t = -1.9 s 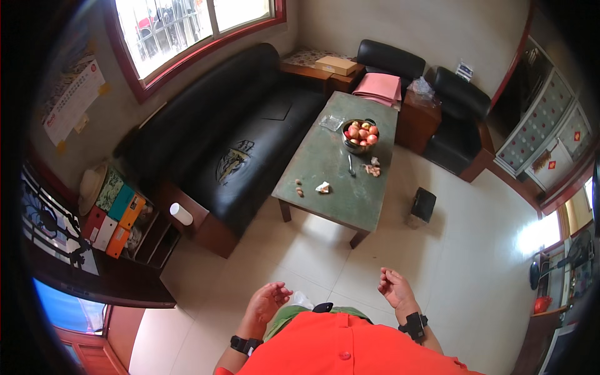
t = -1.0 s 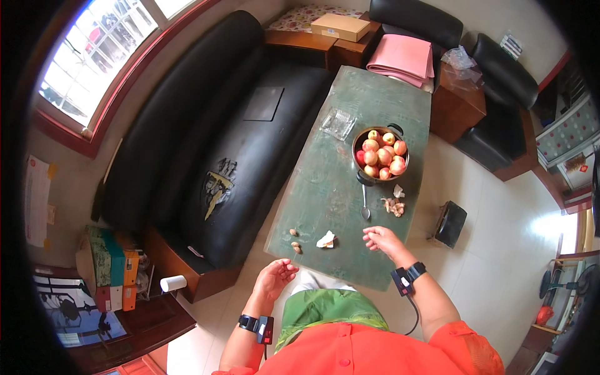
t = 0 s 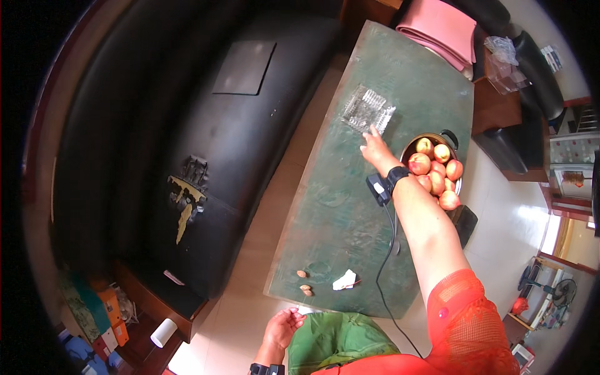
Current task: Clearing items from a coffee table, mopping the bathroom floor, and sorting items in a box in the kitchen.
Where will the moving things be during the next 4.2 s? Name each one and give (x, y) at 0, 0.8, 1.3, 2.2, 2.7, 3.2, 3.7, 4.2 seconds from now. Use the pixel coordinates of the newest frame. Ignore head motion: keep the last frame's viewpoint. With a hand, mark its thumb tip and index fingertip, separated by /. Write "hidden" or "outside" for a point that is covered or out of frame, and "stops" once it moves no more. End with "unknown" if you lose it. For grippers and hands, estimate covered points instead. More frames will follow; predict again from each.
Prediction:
square glass ashtray: (368, 112) (353, 252) (353, 258) (376, 328) (401, 337) (440, 324) (452, 319) (465, 297)
metal spoon: (395, 239) (395, 239) (389, 235) (423, 303) (419, 333) (458, 306) (466, 248) (435, 220)
left hand: (288, 309)/(295, 311) (322, 268)/(319, 266) (328, 261)/(324, 252) (361, 337)/(358, 327) (387, 346)/(385, 335) (427, 336)/(423, 326) (441, 329)/(435, 321) (459, 311)/(448, 304)
right hand: (362, 146)/(365, 134) (366, 271)/(364, 267) (394, 223)/(397, 219) (443, 313)/(437, 310) (441, 337)/(437, 334) (473, 317)/(470, 313) (477, 256)/(469, 248) (446, 224)/(437, 219)

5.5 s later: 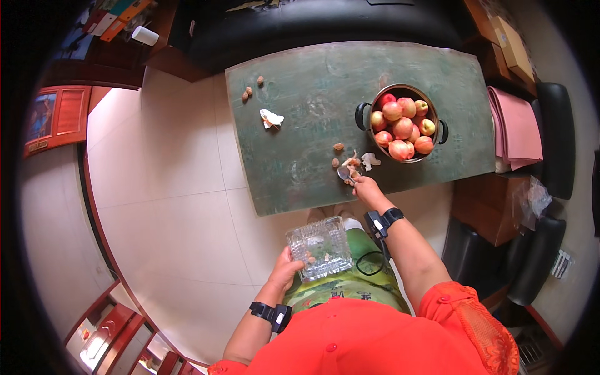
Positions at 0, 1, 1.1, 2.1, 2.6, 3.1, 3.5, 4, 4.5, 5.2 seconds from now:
square glass ashtray: (320, 248) (316, 235) (318, 234) (349, 238) (351, 225) (355, 225) stops
metal spoon: (349, 178) (355, 159) (357, 159) (385, 172) (370, 160) (377, 156) (360, 141) (341, 141) (344, 174) (343, 182)
small crumpled tissue: (370, 160) (370, 160) (370, 160) (370, 160) (370, 160) (370, 160) (367, 159) (352, 152) (356, 177) (352, 187)
pile of fruit peels: (352, 168) (352, 168) (352, 168) (352, 168) (352, 168) (352, 168) (352, 168) (351, 175) (352, 192) (354, 214)
orange-brown fruit pit: (338, 146) (271, 129) stops
pale brown fruit pit: (336, 162) (269, 102) stops
left hand: (304, 264)/(304, 246) (302, 250)/(300, 234) (304, 249)/(302, 233) (352, 257)/(343, 247) (355, 239)/(347, 231) (360, 237)/(352, 229) (356, 238)/(350, 230) (360, 234)/(353, 227) stops
right hand: (356, 184)/(350, 182) (361, 167)/(356, 163) (367, 168)/(364, 165) (394, 183)/(389, 173) (381, 175)/(377, 164) (378, 175)/(380, 164) (368, 162)/(369, 154) (355, 152)/(356, 149) (360, 179)/(358, 175) (362, 185)/(358, 181)

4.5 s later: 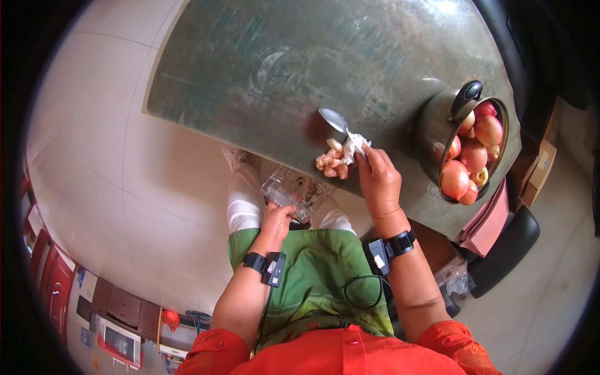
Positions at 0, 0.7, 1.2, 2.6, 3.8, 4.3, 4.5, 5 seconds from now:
square glass ashtray: (297, 191) (294, 190) (294, 190) (292, 191) (264, 187) (228, 197) (221, 196) (195, 209)
metal spoon: (346, 131) (339, 141) (311, 148) (338, 163) (297, 142) (240, 214) (223, 218) (391, 198)
small crumpled tissue: (354, 146) (342, 156) (321, 162) (337, 180) (282, 166) (230, 206) (231, 203) (207, 209)
pile of fruit peels: (334, 160) (296, 175) (293, 174) (295, 176) (262, 170) (229, 182) (228, 175) (210, 177)
left hand: (292, 207)/(288, 193) (291, 206)/(285, 187) (291, 204)/(288, 187) (288, 205)/(286, 188) (260, 204)/(258, 181) (222, 226)/(219, 199) (217, 228)/(213, 197) (178, 241)/(178, 210)
right hand: (362, 156)/(365, 148) (362, 168)/(364, 160) (334, 169)/(338, 163) (348, 185)/(354, 184) (291, 177)/(298, 171) (245, 218)/(250, 208) (244, 228)/(246, 217) (401, 245)/(378, 238)

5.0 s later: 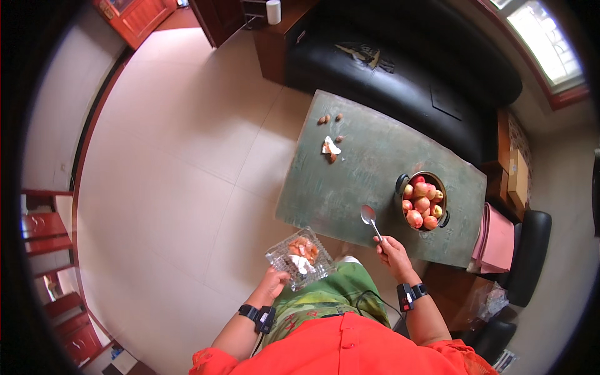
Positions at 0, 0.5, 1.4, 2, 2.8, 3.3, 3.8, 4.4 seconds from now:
square glass ashtray: (300, 259) (281, 255) (257, 156) (260, 142) (282, 140) (275, 137) (274, 131) (238, 77)
metal spoon: (373, 225) (365, 208) (341, 175) (331, 161) (312, 153) (294, 149) (272, 140) (362, 122)
small crumpled tissue: (302, 264) (283, 260) (257, 159) (260, 145) (281, 144) (272, 140) (264, 133) (230, 82)
stained white tissue: (330, 146) (330, 146) (330, 146) (330, 146) (315, 137) (281, 151) (271, 134) (240, 83)
pile of fruit peels: (303, 248) (282, 242) (265, 145) (269, 133) (291, 135) (282, 129) (284, 124) (245, 67)
left hand: (290, 276)/(290, 261) (271, 282)/(268, 257) (238, 175)/(247, 165) (242, 158)/(250, 149) (262, 152)/(268, 148) (254, 148)/(262, 145) (254, 145)/(265, 140) (224, 101)/(234, 93)
right hand: (384, 239)/(376, 241) (374, 221)/(368, 222) (344, 188)/(343, 182) (334, 173)/(337, 170) (310, 164)/(315, 159) (291, 162)/(295, 156) (275, 156)/(278, 147) (361, 140)/(362, 134)

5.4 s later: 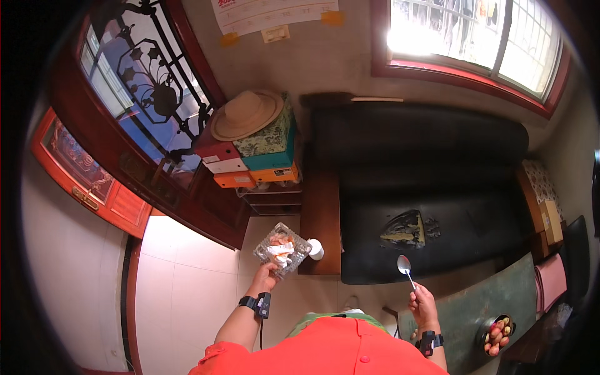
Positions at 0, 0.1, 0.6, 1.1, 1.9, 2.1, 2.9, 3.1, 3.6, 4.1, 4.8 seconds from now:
square glass ashtray: (282, 249) (284, 238) (313, 213) (324, 221) (323, 215) stops
metal spoon: (409, 275) (406, 267) (387, 290) (352, 329) (371, 320) (388, 323) (368, 353) outside outside outside outside
small crumpled tissue: (280, 258) (283, 248) (310, 218) (320, 225) (317, 219) (317, 219) (317, 219) (317, 219) hidden hidden hidden
stained white tissue: (280, 249) (283, 239) (314, 213) (324, 221) (322, 213) stops
pile of fruit peels: (279, 240) (283, 229) (317, 206) (329, 215) (326, 210) stops
left hand: (277, 267)/(277, 257) (278, 257)/(279, 247) (301, 227)/(305, 223) (309, 230)/(312, 229) (293, 220)/(292, 222) (281, 234)/(283, 235) (287, 305)/(291, 304) (291, 318)/(295, 316) (317, 349)/(322, 348) outside (281, 333)/(285, 331)
right hand: (418, 287)/(413, 284) (416, 280)/(410, 276) (388, 305)/(386, 302) (342, 342)/(343, 339) (365, 337)/(365, 332) (384, 336)/(381, 331) (366, 368)/(364, 363) outside outside outside outside

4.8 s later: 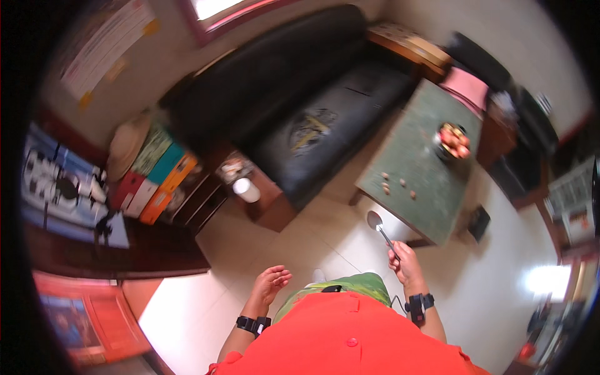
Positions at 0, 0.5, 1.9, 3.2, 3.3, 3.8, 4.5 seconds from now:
metal spoon: (382, 231) (297, 211) (133, 328) (198, 352) (223, 358) (319, 345) (429, 265)
left hand: (279, 272)/(281, 268) (260, 289)/(260, 283) (166, 353)/(163, 349) (174, 341)/(177, 339) (188, 342)/(192, 341) (232, 310)/(238, 308) (304, 258)/(309, 255)
right hand: (397, 243)/(391, 246) (317, 210)/(315, 216) (133, 319)/(135, 323) (207, 369)/(206, 360) outside/(228, 364) (307, 364)/(306, 356) (416, 295)/(416, 285)

